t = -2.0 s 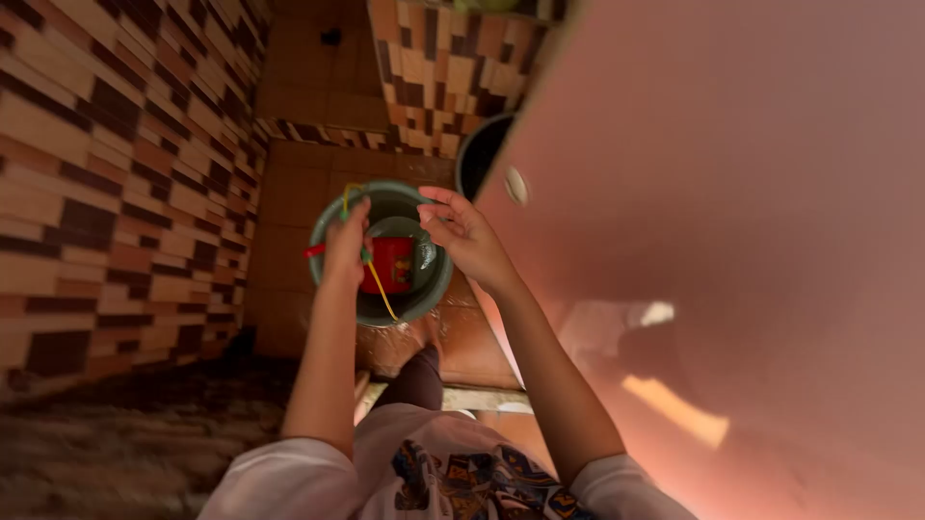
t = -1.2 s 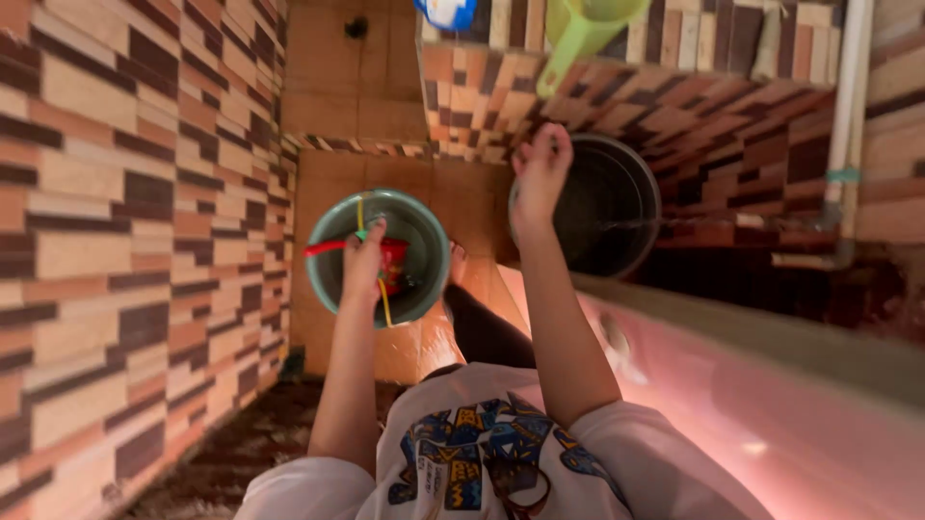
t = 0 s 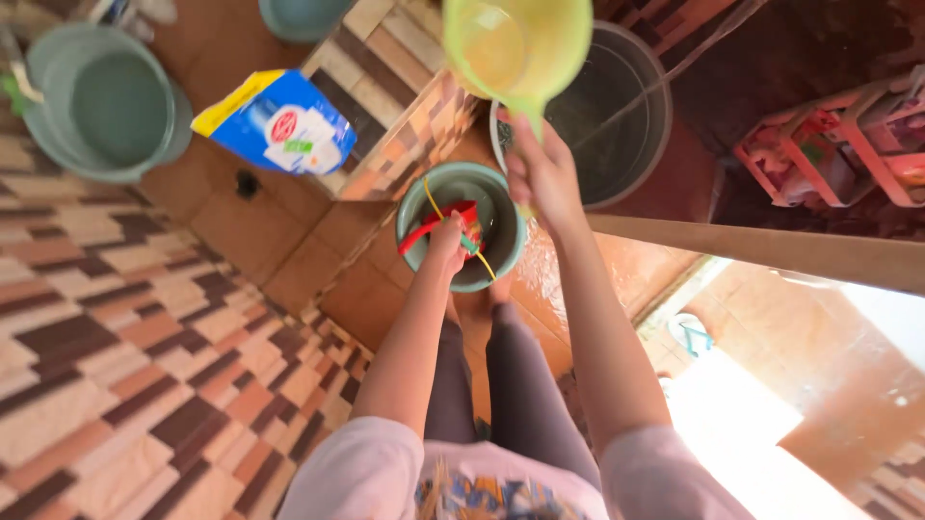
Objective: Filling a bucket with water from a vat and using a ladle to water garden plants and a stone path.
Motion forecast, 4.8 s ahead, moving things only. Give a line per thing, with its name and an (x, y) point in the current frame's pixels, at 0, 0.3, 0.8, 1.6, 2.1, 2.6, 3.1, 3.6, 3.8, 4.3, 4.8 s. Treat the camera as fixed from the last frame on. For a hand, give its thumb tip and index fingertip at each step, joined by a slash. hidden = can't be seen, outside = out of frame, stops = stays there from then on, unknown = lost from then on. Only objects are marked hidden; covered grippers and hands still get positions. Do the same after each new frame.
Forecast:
teal bucket with yellow handle: (461, 227) (465, 213) (475, 192) (459, 215) (463, 228) stops
lime green water ladle: (519, 46) (588, 104) (576, 133) (541, 146) (530, 173) (511, 181) (612, 157) (561, 143) (556, 152) (537, 174) (505, 170)
red water ladle: (457, 222) (462, 210) (471, 190) (457, 217) (443, 225) stops
left hand: (458, 205)/(461, 219) (460, 198)/(464, 208) (466, 203)/(469, 210) (449, 215)/(432, 217) (471, 204)/(460, 198) (472, 202)/(464, 198) (471, 207)/(461, 207) (470, 194)/(459, 193) (468, 194)/(459, 192) (470, 211)/(463, 208) (464, 216)/(458, 213)
right hand: (523, 117)/(499, 119) (575, 152)/(566, 151) (558, 177)/(564, 171) (535, 193)/(535, 197) (527, 232)/(534, 226) (525, 241)/(529, 218) (584, 198)/(594, 194) (550, 182)/(547, 180) (545, 207)/(544, 195) (538, 235)/(541, 219) (526, 238)/(526, 213)

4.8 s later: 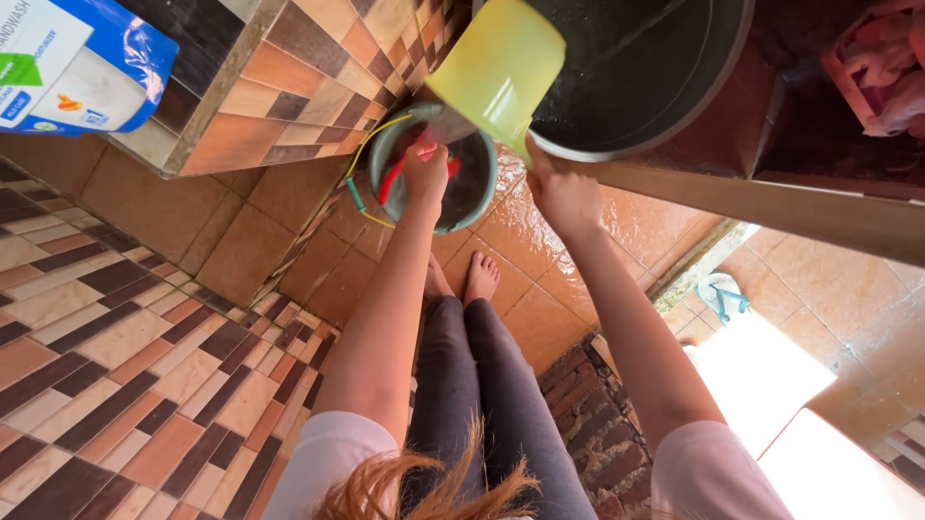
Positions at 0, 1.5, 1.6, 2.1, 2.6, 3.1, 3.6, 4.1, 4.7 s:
lime green water ladle: (497, 72) (564, 83) (559, 103) (537, 134) (485, 162) (645, 41) (619, 17) (542, 104) (514, 119)
left hand: (442, 147)/(433, 143) (456, 137)/(447, 135) (453, 147)/(443, 146) (443, 164)/(433, 163) (428, 177)/(417, 184) (378, 191)/(371, 191) (441, 143)/(441, 146) (455, 150)/(452, 156) (399, 188)/(397, 185)
right hand: (531, 175)/(531, 136) (568, 172)/(567, 168) (565, 189)/(567, 175) (566, 227)/(566, 196) (542, 232)/(530, 200) (609, 111)/(626, 99) (591, 91)/(577, 86) (531, 196)/(536, 196) (513, 212)/(519, 209)

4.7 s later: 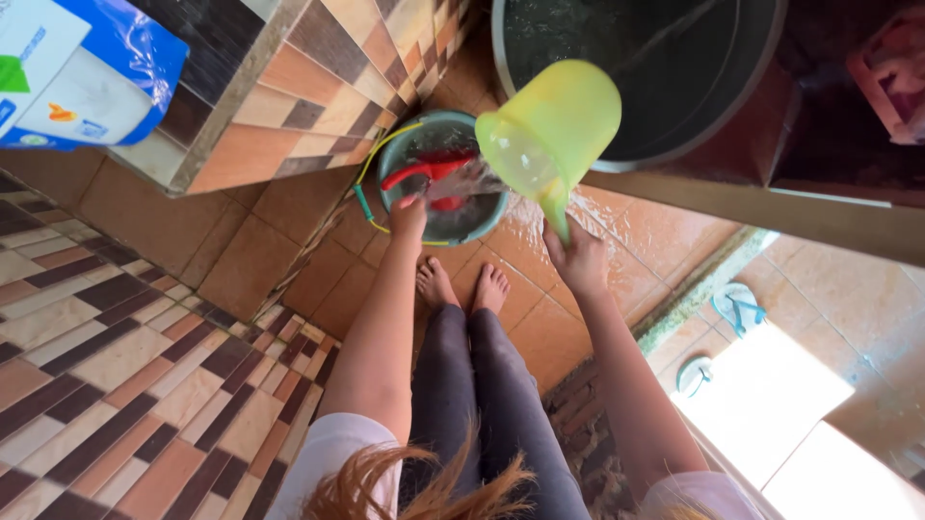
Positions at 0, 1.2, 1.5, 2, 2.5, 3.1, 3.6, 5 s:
teal bucket with yellow handle: (442, 178) (455, 177) (452, 197) (445, 219) (442, 219) (480, 193) (494, 222) outside
lime green water ladle: (551, 130) outside outside outside outside outside outside hidden
red water ladle: (444, 179) (452, 177) (451, 195) (439, 218) (433, 210) (457, 195) (481, 211) outside
left hand: (420, 197)/(418, 194) (452, 195)/(452, 209) (456, 219)/(446, 223) (448, 250)/(439, 254) (441, 265)/(433, 267) (470, 251)/(462, 251) (467, 258)/(464, 248) outside/(847, 497)
right hand: (547, 223)/(553, 220) (664, 46)/outside outside (697, 37)/(694, 36) outside outside (480, 248)/(460, 260) outside/(914, 507)

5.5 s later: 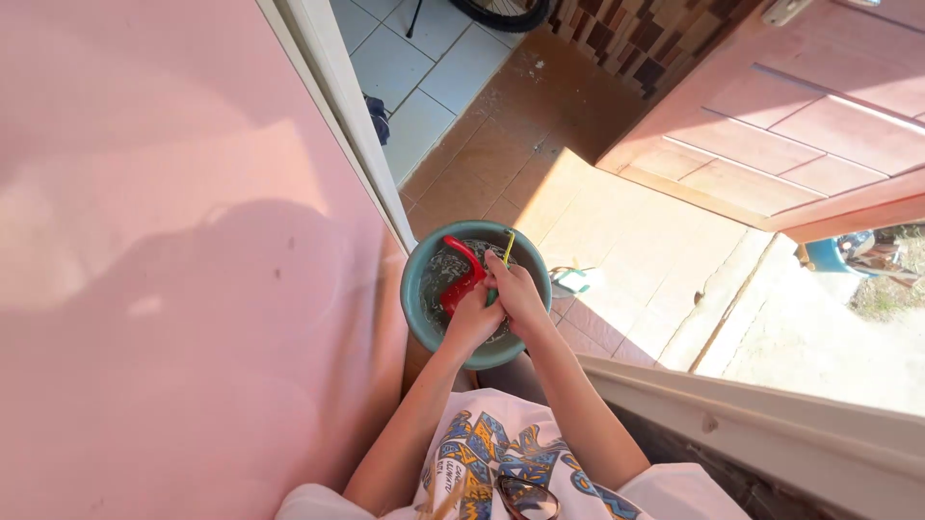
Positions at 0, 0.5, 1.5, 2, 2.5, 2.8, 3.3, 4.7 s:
teal bucket with yellow handle: (476, 295) (466, 179) (516, 216) (572, 260) (624, 247) (635, 232) (735, 211) outside
red water ladle: (460, 292) (447, 185) (512, 232) (579, 280) (638, 259) (654, 244) (752, 204) outside
left hand: (502, 296)/(498, 290) (484, 159)/(479, 159) (516, 188)/(506, 192) (563, 240)/(550, 250) (599, 227)/(587, 234) (617, 223)/(610, 227) (719, 217)/(705, 228) outside
right hand: (491, 256)/(490, 280) (453, 127)/(456, 149) (485, 211)/(499, 206) (544, 278)/(545, 272) (602, 274)/(601, 254) (642, 262)/(635, 242) (757, 242)/(740, 227) outside

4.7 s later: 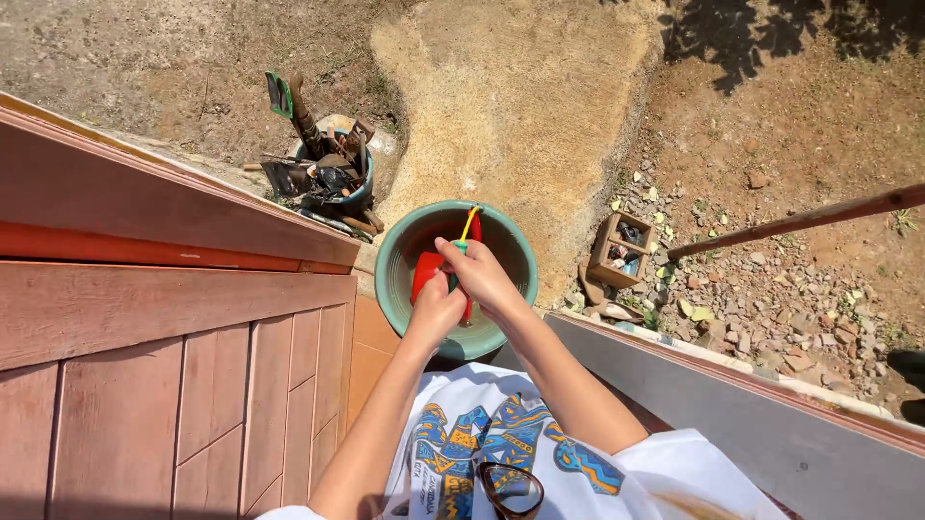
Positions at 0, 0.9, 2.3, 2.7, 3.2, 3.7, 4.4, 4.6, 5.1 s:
teal bucket with yellow handle: (457, 280) (460, 18) outside outside outside outside outside outside outside
red water ladle: (435, 279) (438, 18) outside outside outside outside outside outside outside
left hand: (466, 276)/(468, 270) (480, 7)/(484, 3) outside outside outside outside outside outside outside
right hand: (436, 244)/(436, 266) outside outside outside outside outside outside outside outside

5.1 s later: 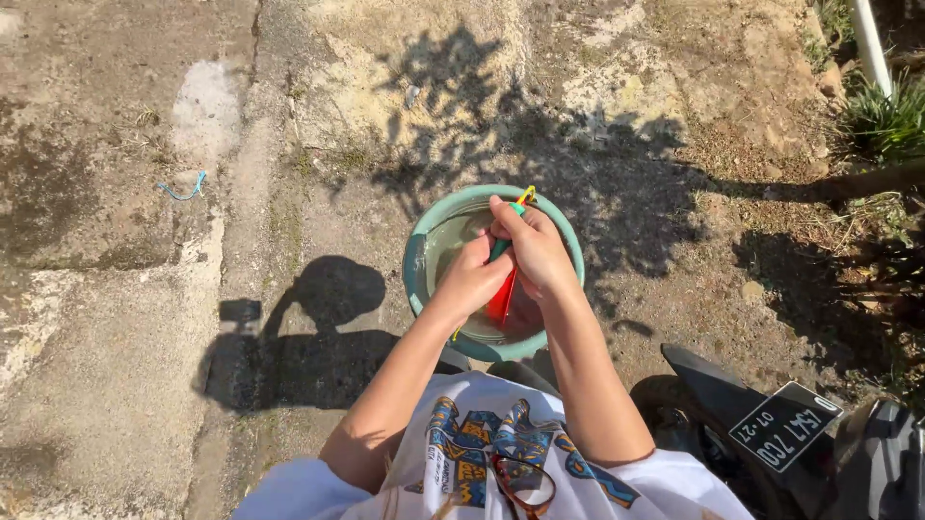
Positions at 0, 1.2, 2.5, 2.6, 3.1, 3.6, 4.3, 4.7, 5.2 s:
teal bucket with yellow handle: (493, 273) outside outside outside outside outside outside outside outside
red water ladle: (500, 295) outside outside outside outside outside outside outside outside
left hand: (511, 240)/(515, 229) outside outside outside outside outside outside outside outside
right hand: (495, 191)/(492, 219) outside outside outside outside outside outside outside outside

